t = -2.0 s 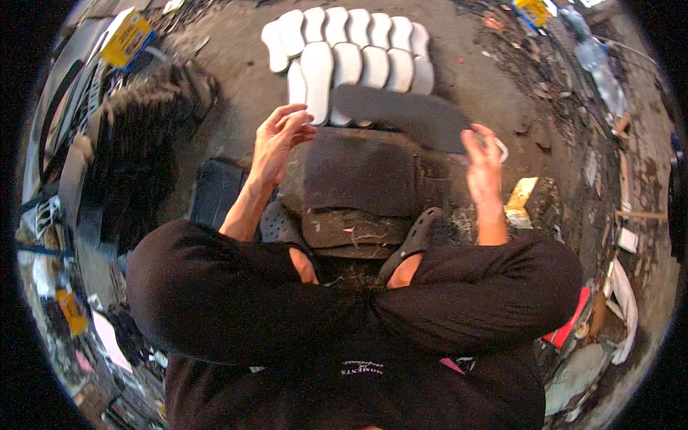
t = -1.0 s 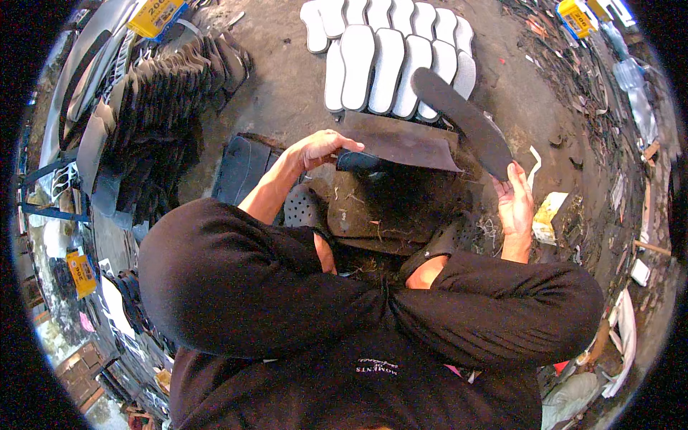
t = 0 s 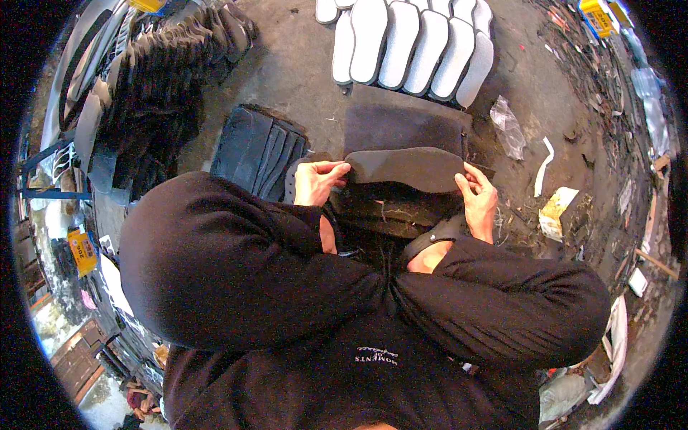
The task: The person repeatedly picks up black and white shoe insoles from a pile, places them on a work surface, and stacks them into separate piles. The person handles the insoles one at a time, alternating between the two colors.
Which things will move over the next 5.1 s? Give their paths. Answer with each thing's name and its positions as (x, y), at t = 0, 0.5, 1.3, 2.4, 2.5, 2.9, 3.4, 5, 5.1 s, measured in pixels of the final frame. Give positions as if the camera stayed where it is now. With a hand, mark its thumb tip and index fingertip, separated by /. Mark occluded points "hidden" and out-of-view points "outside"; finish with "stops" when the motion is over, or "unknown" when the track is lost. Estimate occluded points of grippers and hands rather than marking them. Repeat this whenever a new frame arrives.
dark rubber sheet: (403, 140) (403, 140) (403, 140) (448, 115) (442, 117) (418, 135) stops
left hand: (348, 165)/(345, 164) (348, 166)/(343, 165) (376, 170)/(380, 131) (344, 111)/(368, 117) (372, 137)/(385, 136) (376, 176)/(374, 167) (372, 177)/(367, 181) (380, 189)/(378, 199) (380, 190)/(377, 200)
right hand: (457, 176)/(465, 164) (456, 178)/(463, 166) (449, 156)/(468, 130) (471, 185)/(464, 166) (450, 195)/(435, 179) (448, 209)/(448, 199) (480, 281)/(492, 277) unknown

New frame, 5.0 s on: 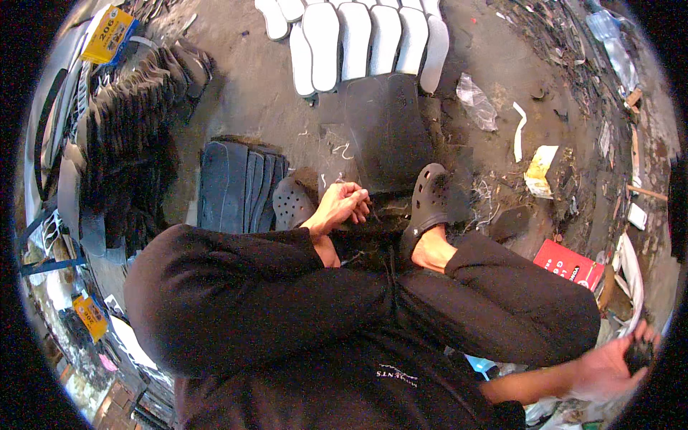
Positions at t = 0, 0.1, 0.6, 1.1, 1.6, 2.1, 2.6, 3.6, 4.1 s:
dark rubber sheet: (387, 131) (387, 131) (387, 132) (387, 133) (387, 133) (386, 132) (386, 131) (384, 127) (375, 124)
scissors: hidden (601, 267) (375, 205) (377, 209) (376, 200) (371, 185) (369, 175) (362, 152) (348, 126)
left hand: (366, 190)/(366, 200) (366, 191)/(365, 202) (366, 191)/(364, 203) (367, 192)/(364, 202) (368, 191)/(366, 202) (365, 187)/(364, 199) (355, 178)/(357, 187) (336, 156)/(341, 167) (310, 144)/(314, 160)

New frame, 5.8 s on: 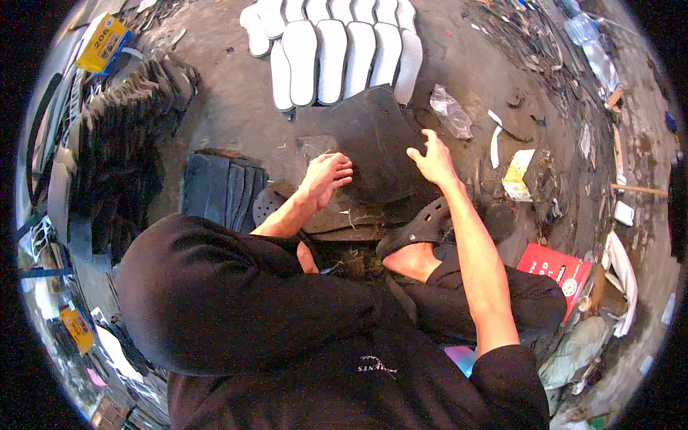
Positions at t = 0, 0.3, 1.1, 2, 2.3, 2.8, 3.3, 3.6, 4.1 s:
dark rubber sheet: (376, 145) (417, 157) (363, 163) stops
black and white insole: (271, 16) (271, 16) (271, 16) (271, 6) outside (359, 111) (372, 177) stops
left hand: (348, 154)/(346, 155) (395, 245)/(400, 140) (282, 174)/(281, 169) (280, 182)/(280, 176) (277, 181)/(277, 175) (282, 123)/(292, 116) (315, 172)/(312, 164) (314, 178)/(309, 175) (313, 180)/(311, 179)
right hand: (408, 149)/(425, 133) (431, 137)/(435, 128) (289, 65)/(305, 37) (254, 25)/(274, 8) outside (323, 133)/(332, 100) (425, 180)/(430, 171) stops

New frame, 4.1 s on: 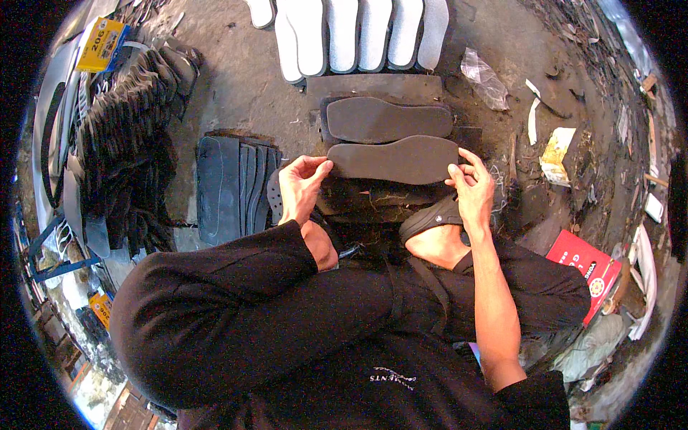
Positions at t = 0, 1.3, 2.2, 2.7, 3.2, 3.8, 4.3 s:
black and white insole: (388, 119) (388, 119) (388, 119) (169, 55) hidden hidden hidden
dark rubber sheet: (387, 141) (387, 141) (392, 134) (260, 63) (71, 203) (81, 198) hidden
black and white insole: (392, 160) (390, 162) (396, 156) (239, 99) hidden hidden hidden
left hand: (330, 163)/(328, 160) (333, 162)/(327, 159) (334, 161)/(325, 156) (200, 133)/(192, 117) (82, 218)/(74, 210) (222, 196)/(204, 197) (232, 196)/(216, 195)
right hand: (452, 166)/(460, 149) (444, 167)/(454, 152) (462, 150)/(463, 143) (410, 114)/(410, 101) (386, 115)/(381, 113) (382, 133)/(378, 129) (359, 155)/(354, 148)

